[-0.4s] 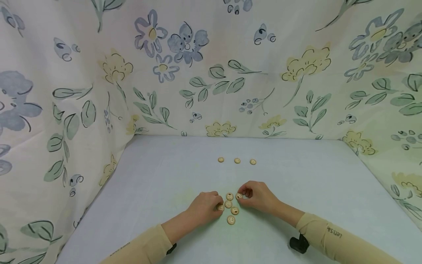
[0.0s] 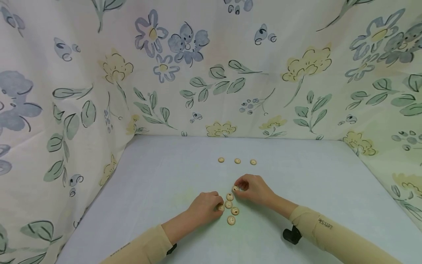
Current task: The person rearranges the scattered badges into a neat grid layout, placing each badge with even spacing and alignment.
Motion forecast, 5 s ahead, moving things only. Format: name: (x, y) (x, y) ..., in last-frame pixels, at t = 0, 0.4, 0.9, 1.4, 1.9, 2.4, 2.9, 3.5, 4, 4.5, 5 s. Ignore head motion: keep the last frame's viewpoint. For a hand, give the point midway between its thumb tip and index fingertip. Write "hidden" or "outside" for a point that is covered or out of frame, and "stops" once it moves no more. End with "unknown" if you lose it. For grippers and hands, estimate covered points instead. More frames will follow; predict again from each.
round wooden badge: (235, 189) (228, 180) (221, 174) stops
right hand: (235, 191) (228, 182) (221, 175) (219, 176) (219, 175) (220, 176) (226, 179) (233, 190) (236, 202) (237, 211) (235, 213)

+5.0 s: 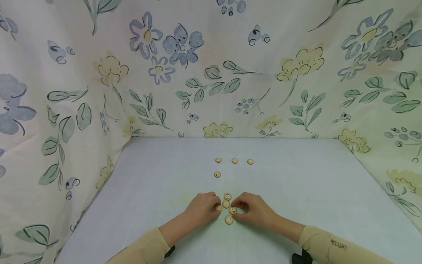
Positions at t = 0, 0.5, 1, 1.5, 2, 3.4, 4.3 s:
round wooden badge: (233, 210) (233, 210) (232, 210) (233, 203) (233, 186) (235, 175) (235, 175)
right hand: (232, 213) (232, 212) (232, 213) (233, 204) (233, 188) (235, 177) (235, 177)

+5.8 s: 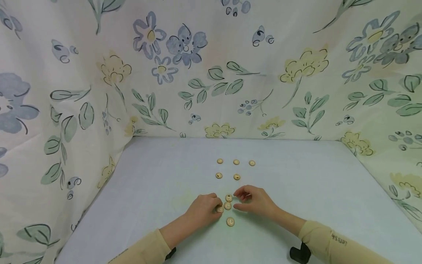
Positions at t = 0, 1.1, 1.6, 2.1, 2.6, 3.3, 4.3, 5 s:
round wooden badge: (230, 221) (230, 221) (231, 221) (230, 221) (234, 214) (248, 189) (254, 177) (254, 177)
right hand: (234, 203) (229, 222) (229, 224) (229, 224) (232, 217) (247, 191) (254, 179) (253, 178)

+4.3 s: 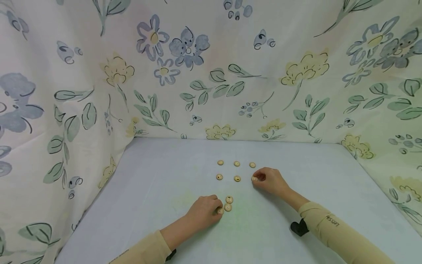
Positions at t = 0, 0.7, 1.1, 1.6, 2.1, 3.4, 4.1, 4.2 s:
right hand: (254, 180) (254, 180) (254, 180) (254, 180) (254, 181) (236, 201) (231, 201) (231, 201)

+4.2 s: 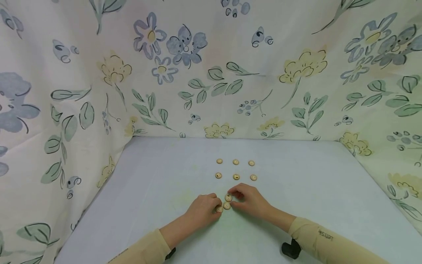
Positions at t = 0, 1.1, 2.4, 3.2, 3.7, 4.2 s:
round wooden badge: (228, 197) (228, 198) (228, 197) (217, 191) stops
right hand: (229, 200) (227, 200) (226, 199) (215, 193) stops

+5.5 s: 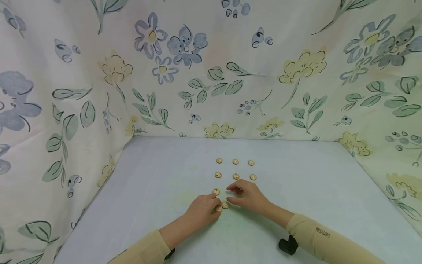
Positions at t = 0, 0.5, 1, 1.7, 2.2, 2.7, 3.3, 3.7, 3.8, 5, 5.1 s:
round wooden badge: (225, 205) (225, 205) (225, 204) (225, 204) (225, 205) (225, 205) (227, 204) (230, 197) (231, 195) (236, 192) (236, 192)
right hand: (227, 196) (228, 202) (226, 206) (225, 207) (225, 207) (225, 207) (227, 206) (230, 200) (231, 197) (236, 194) (236, 194)

